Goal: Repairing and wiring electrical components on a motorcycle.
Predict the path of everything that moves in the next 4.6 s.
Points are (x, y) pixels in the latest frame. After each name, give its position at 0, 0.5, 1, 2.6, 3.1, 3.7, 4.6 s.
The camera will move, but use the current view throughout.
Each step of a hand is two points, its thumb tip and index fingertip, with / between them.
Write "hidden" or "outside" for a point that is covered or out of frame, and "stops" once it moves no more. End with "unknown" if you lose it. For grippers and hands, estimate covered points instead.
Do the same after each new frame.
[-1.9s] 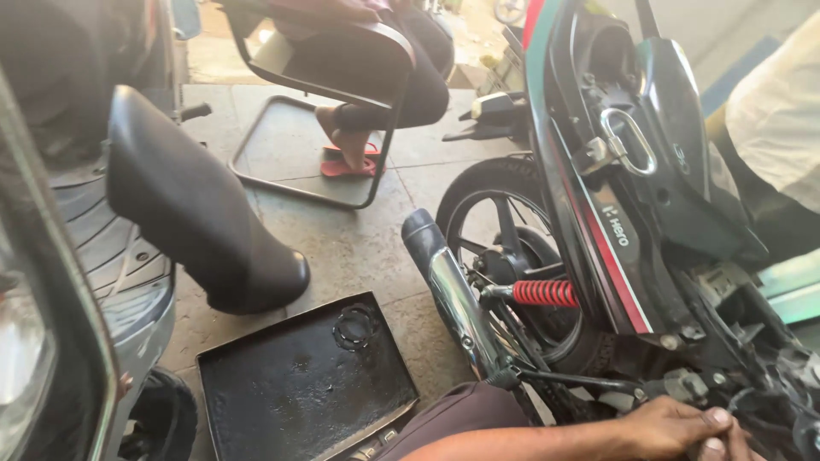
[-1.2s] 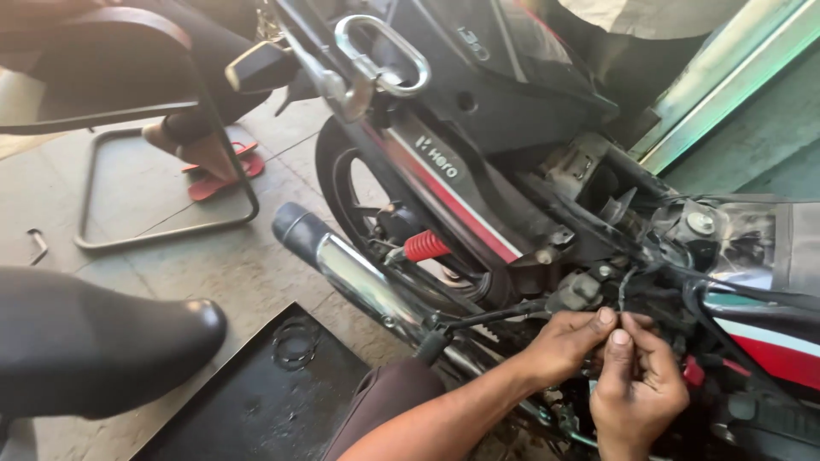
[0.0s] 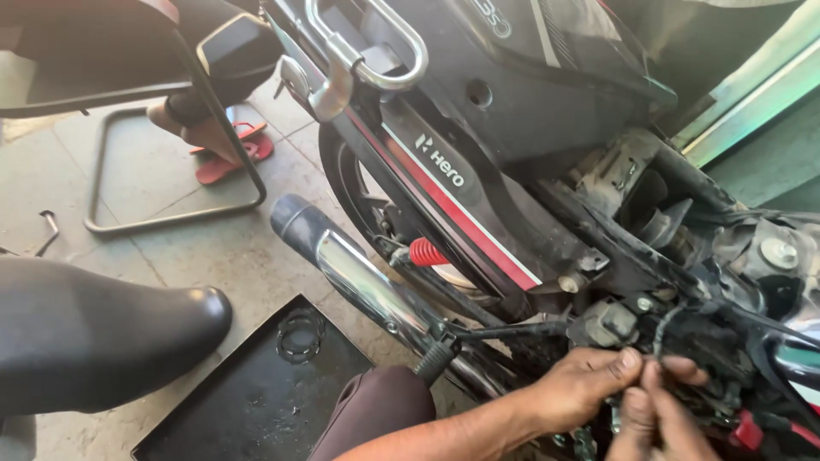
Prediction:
black battery cable with metal terminal: (664, 327) (657, 323) (661, 317) (663, 335) (645, 327) (652, 326) (654, 320)
left hand: (633, 349)/(678, 372) (631, 345)/(672, 372) (632, 350)/(665, 372) (631, 354)/(672, 371) (614, 350)/(659, 376) (617, 354)/(658, 376) (619, 341)/(664, 372)
right hand: (638, 393)/(652, 370) (639, 382)/(649, 366) (649, 383)/(650, 359) (653, 395)/(665, 386) (624, 388)/(631, 374) (632, 380)/(643, 368) (645, 380)/(672, 367)

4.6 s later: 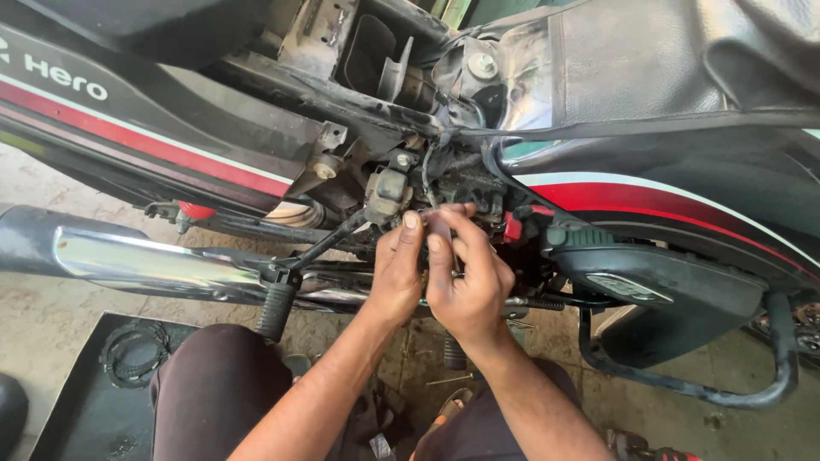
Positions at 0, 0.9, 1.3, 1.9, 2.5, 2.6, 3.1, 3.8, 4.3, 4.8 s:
small piece of reddish sandpaper: (430, 215) (430, 214) (430, 213) hidden hidden hidden hidden (445, 225) stops
left hand: (410, 212)/(461, 214) (431, 232)/(456, 232) (427, 226)/(453, 227) (438, 214)/(456, 212) (436, 206)/(447, 201) (435, 198)/(452, 201) (445, 231)/(456, 236) (419, 224)/(454, 217) (431, 228)/(457, 219) (430, 225)/(458, 220)
right hand: (440, 235)/(453, 211) (442, 225)/(447, 212) (439, 233)/(445, 222) (447, 234)/(451, 223) (451, 218)/(454, 215) (451, 221)/(455, 214) (436, 248)/(447, 220) (452, 235)/(459, 220) stops

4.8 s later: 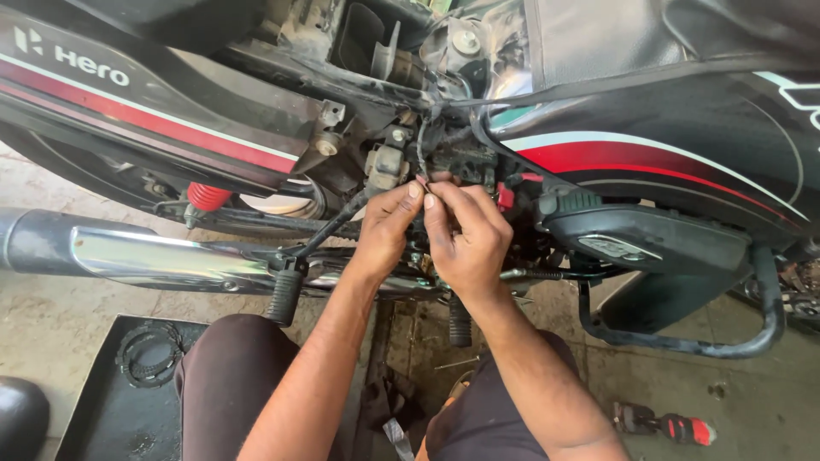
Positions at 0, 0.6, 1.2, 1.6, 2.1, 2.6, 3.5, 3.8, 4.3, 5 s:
black battery cable with metal terminal: (422, 147) (428, 150) (421, 147) (422, 147) (426, 152) (426, 151) (433, 153) (433, 156) (384, 128) (390, 131)
small piece of reddish sandpaper: (424, 184) (431, 191) (426, 186) (419, 178) (426, 191) (425, 187) (433, 191) (449, 202) (472, 218) (499, 237)
left hand: (416, 188)/(443, 184) (421, 188)/(446, 183) (414, 183)/(444, 175) (413, 187)/(442, 183) (415, 188)/(440, 186) (419, 191)/(445, 185) (422, 194)/(446, 190) (428, 194)/(456, 185) (370, 165)/(379, 166) (455, 216)/(451, 177)
right hand: (431, 195)/(436, 182) (440, 198)/(444, 190) (432, 190)/(435, 180) (428, 187)/(428, 175) (433, 192)/(433, 184) (432, 194)/(429, 183) (441, 197)/(442, 190) (418, 272)/(420, 268) (473, 276)/(468, 270) (507, 248)/(506, 224)

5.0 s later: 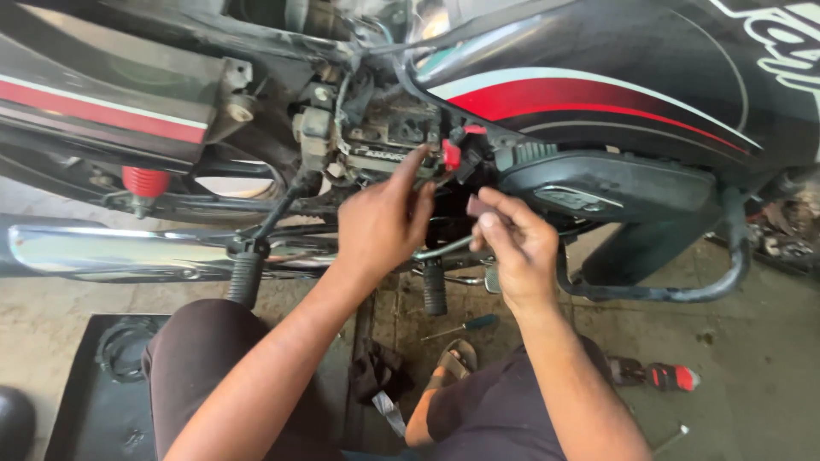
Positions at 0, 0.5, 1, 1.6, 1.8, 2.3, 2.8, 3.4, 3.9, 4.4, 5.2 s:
black battery cable with metal terminal: (341, 105) (341, 105) (341, 105) (341, 105) (341, 105) (341, 105) (341, 105) (341, 105) (341, 105) (341, 105) (357, 100)
small piece of reddish sandpaper: (475, 206) (438, 140) (438, 136) (442, 137) (442, 135) (447, 139) hidden hidden hidden hidden hidden
left hand: (428, 187)/(420, 147) (463, 200)/(458, 156) (474, 210)/(480, 191) (475, 229)/(471, 215) (473, 230)/(471, 207) (470, 222)/(469, 200) (428, 196)/(412, 150) (380, 227)/(358, 166) (425, 237)/(420, 174) (400, 224)/(374, 176) (331, 147)/(349, 149)
right hand: (485, 218)/(483, 193) (451, 146)/(458, 131) (441, 142)/(445, 132) (441, 140)/(445, 135) (441, 137)/(451, 135) (444, 140)/(461, 155) (456, 140)/(467, 150) (424, 137)/(425, 127) (475, 159)/(482, 156) (468, 158)/(470, 152) (457, 163)/(460, 156)

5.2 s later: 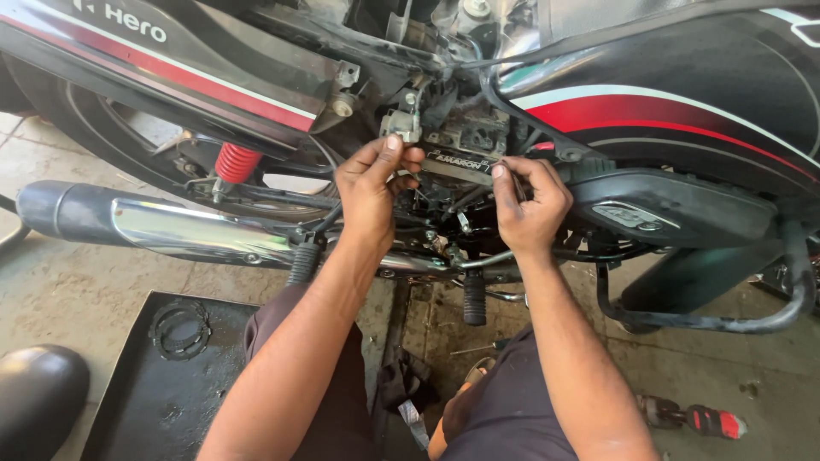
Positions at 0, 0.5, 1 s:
small piece of reddish sandpaper: hidden (509, 153) (528, 151)
left hand: (392, 138)/(406, 143) (402, 154)/(410, 150) (483, 199)/(486, 172)
right hand: (500, 166)/(503, 161) (511, 157)/(515, 144) (529, 155)/(539, 138)

